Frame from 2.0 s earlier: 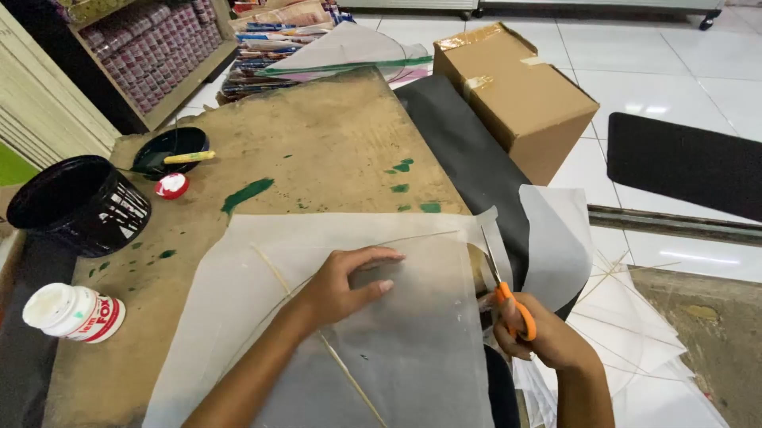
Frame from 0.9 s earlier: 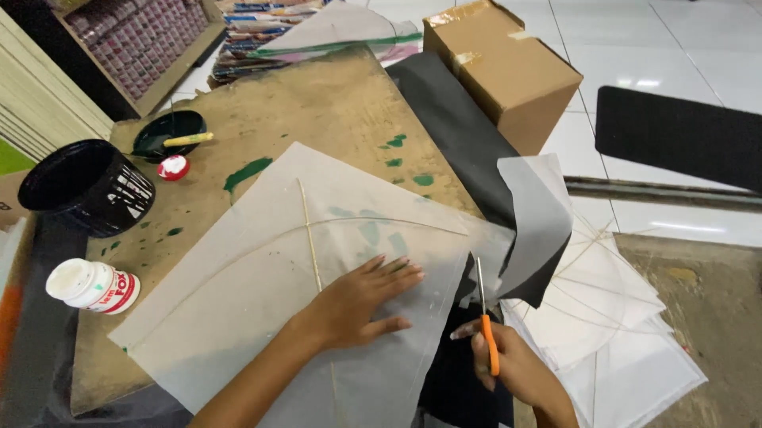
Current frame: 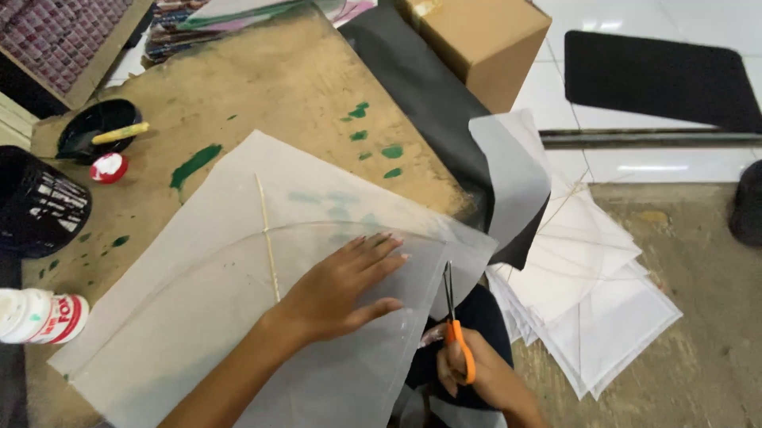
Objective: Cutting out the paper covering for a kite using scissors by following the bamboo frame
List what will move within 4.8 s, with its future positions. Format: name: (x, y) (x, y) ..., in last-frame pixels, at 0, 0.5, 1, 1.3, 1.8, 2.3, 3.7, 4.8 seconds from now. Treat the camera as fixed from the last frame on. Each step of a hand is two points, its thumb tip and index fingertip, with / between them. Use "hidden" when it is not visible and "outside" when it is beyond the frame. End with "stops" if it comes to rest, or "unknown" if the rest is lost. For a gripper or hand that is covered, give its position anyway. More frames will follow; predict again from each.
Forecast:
orange-handled scissors: (455, 323) (447, 313) (445, 303) (446, 302) (445, 303) (441, 308) (434, 304) (445, 311)
left hand: (398, 306)/(407, 258) (423, 302)/(430, 258) (422, 308)/(430, 261) (421, 308)/(429, 262) (421, 305)/(427, 263) (420, 309)/(426, 268) (422, 310)/(426, 268) (420, 322)/(426, 277)
right hand: (450, 338)/(423, 349) (435, 327)/(430, 346) (431, 314)/(431, 350) (431, 315)/(434, 353) (430, 312)/(431, 355) (420, 318)/(430, 363) (416, 332)/(414, 329) (437, 316)/(432, 368)

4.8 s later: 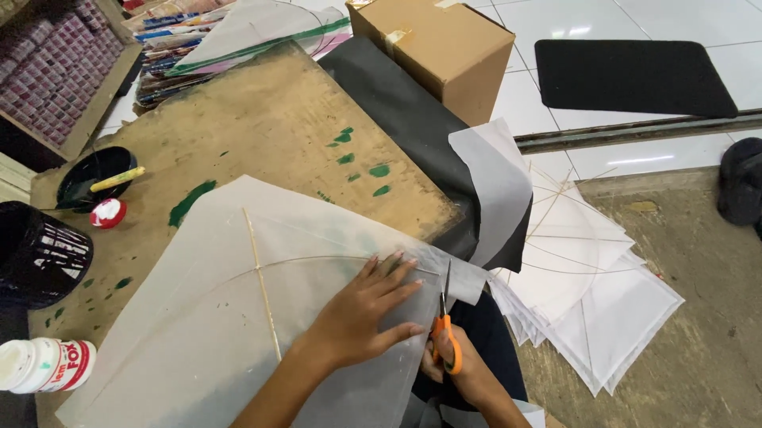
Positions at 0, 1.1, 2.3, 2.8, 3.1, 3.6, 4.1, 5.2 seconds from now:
left hand: (420, 330)/(422, 285) (424, 333)/(425, 290) (422, 309)/(425, 272) (424, 319)/(430, 282) (423, 318)/(431, 284) (421, 321)/(426, 288) stops
right hand: (436, 322)/(437, 375) (432, 325)/(430, 370) (443, 322)/(426, 376) (431, 331)/(424, 374) (426, 336)/(432, 370) (425, 334)/(429, 367) (433, 335)/(429, 376) (429, 329)/(427, 362)

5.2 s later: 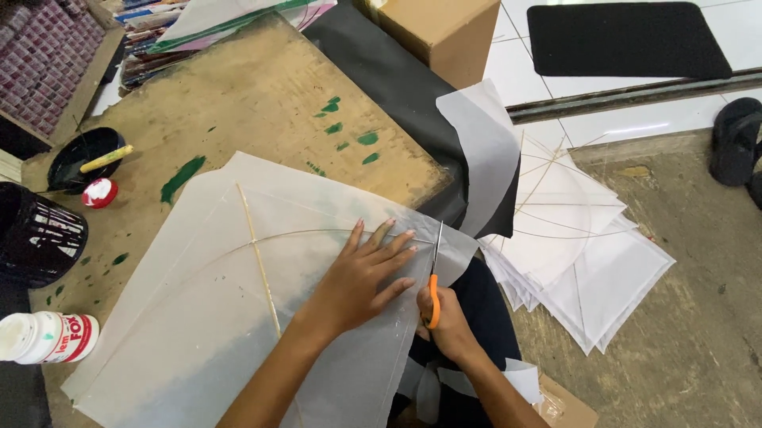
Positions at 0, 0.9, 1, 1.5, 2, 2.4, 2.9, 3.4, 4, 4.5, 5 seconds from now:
translucent white paper kite with bamboo frame: (270, 309) (271, 309) (271, 309) (273, 311) (272, 313) (267, 319) (268, 320) stops
left hand: (410, 282)/(417, 251) (411, 284)/(417, 253) (411, 283)/(417, 253) (413, 287)/(419, 254) (412, 291)/(418, 260) (407, 295)/(413, 263) (408, 298)/(414, 265) (408, 299)/(414, 266) stops
right hand: (420, 288)/(420, 320) (420, 285)/(428, 312) (419, 286)/(422, 310) (422, 281)/(423, 310) (426, 283)/(437, 314) (427, 286)/(432, 333) (428, 284)/(436, 333) (426, 285)/(439, 323) (430, 278)/(435, 312) (431, 279)/(441, 314) (437, 276)/(441, 323)

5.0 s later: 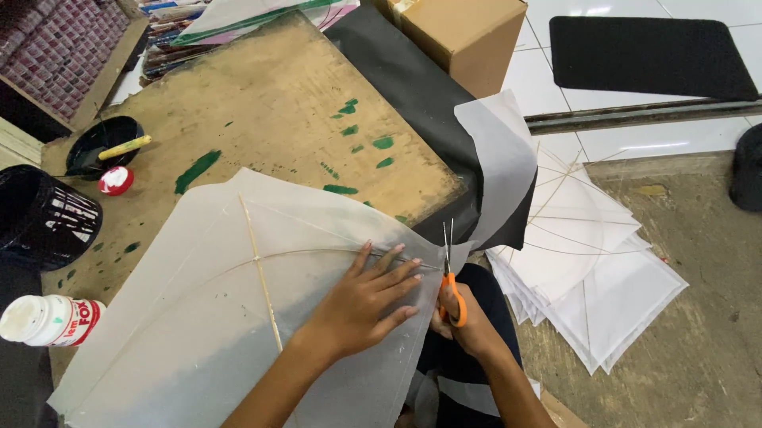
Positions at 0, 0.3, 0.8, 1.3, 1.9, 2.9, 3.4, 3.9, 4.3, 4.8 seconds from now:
orange-handled scissors: (450, 273) (450, 272) (451, 273) (455, 276) (455, 275) (462, 274) (465, 277) (469, 280) (465, 277) (465, 274)
right hand: (445, 286)/(446, 333) (447, 283)/(450, 329) (447, 284)/(453, 338) (464, 290)/(432, 330) (454, 287)/(442, 334) (465, 292)/(435, 300) (468, 291)/(445, 316) (488, 298)/(446, 320) (486, 292)/(444, 317) (484, 287)/(447, 320)

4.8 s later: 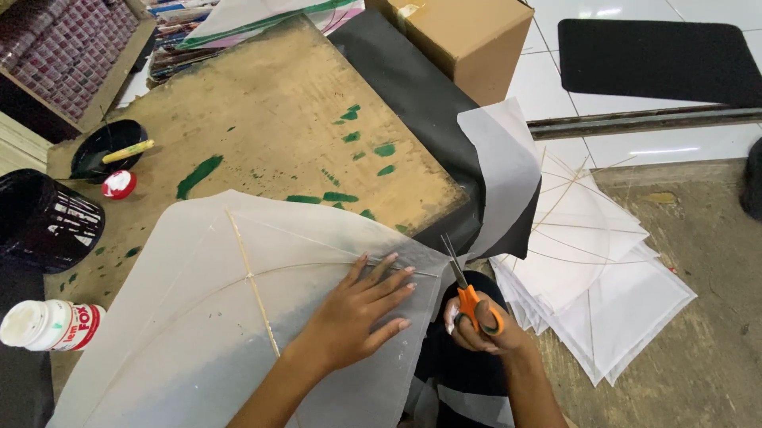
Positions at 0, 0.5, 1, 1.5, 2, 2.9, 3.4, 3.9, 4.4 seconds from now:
orange-handled scissors: (464, 285) (466, 285) (463, 281) (462, 282) (460, 280) (504, 285) (495, 287) (538, 281) (569, 275)
translucent white paper kite with bamboo frame: (269, 335) (270, 335) (271, 335) (270, 337) (271, 337) (266, 338) (276, 346) (305, 310) (327, 272)
left hand: (407, 323)/(415, 287) (409, 323)/(415, 289) (408, 324)/(416, 287) (408, 326)/(415, 291) (407, 326)/(414, 291) (383, 284)/(391, 259) (289, 261)/(256, 218) (342, 223)/(326, 185) (392, 199)/(380, 159)
right hand: (484, 300)/(445, 331) (503, 294)/(444, 334) (488, 294)/(444, 327) (488, 299)/(437, 324) (471, 301)/(442, 323) (506, 303)/(463, 289) (506, 313)/(455, 293) (553, 312)/(493, 284) (582, 297)/(521, 276)

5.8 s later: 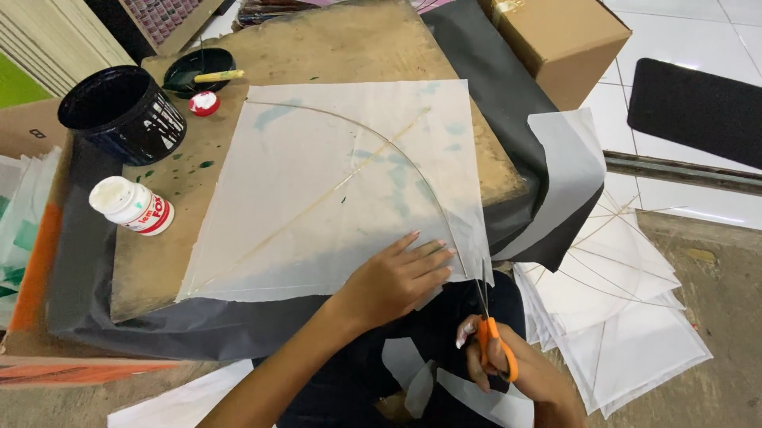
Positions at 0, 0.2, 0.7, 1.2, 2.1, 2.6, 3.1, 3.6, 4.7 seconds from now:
orange-handled scissors: (487, 319) (480, 313) (474, 304) (472, 307) (472, 314) (469, 311) (467, 313) (464, 309) (464, 306)
left hand: (433, 278)/(445, 274) (436, 282)/(448, 271) (441, 278)/(439, 275) (436, 280)/(431, 280) (433, 282)/(429, 285) (436, 287)/(432, 285) (436, 287)/(432, 285) (435, 289)/(428, 290) (441, 298)/(433, 300)
right hand: (488, 333)/(457, 347) (482, 326)/(452, 339) (470, 321)/(449, 333) (466, 322)/(456, 342) (473, 332)/(450, 350) (471, 323)/(455, 357) (468, 328)/(454, 355) (461, 324)/(456, 353) (459, 321)/(468, 356)

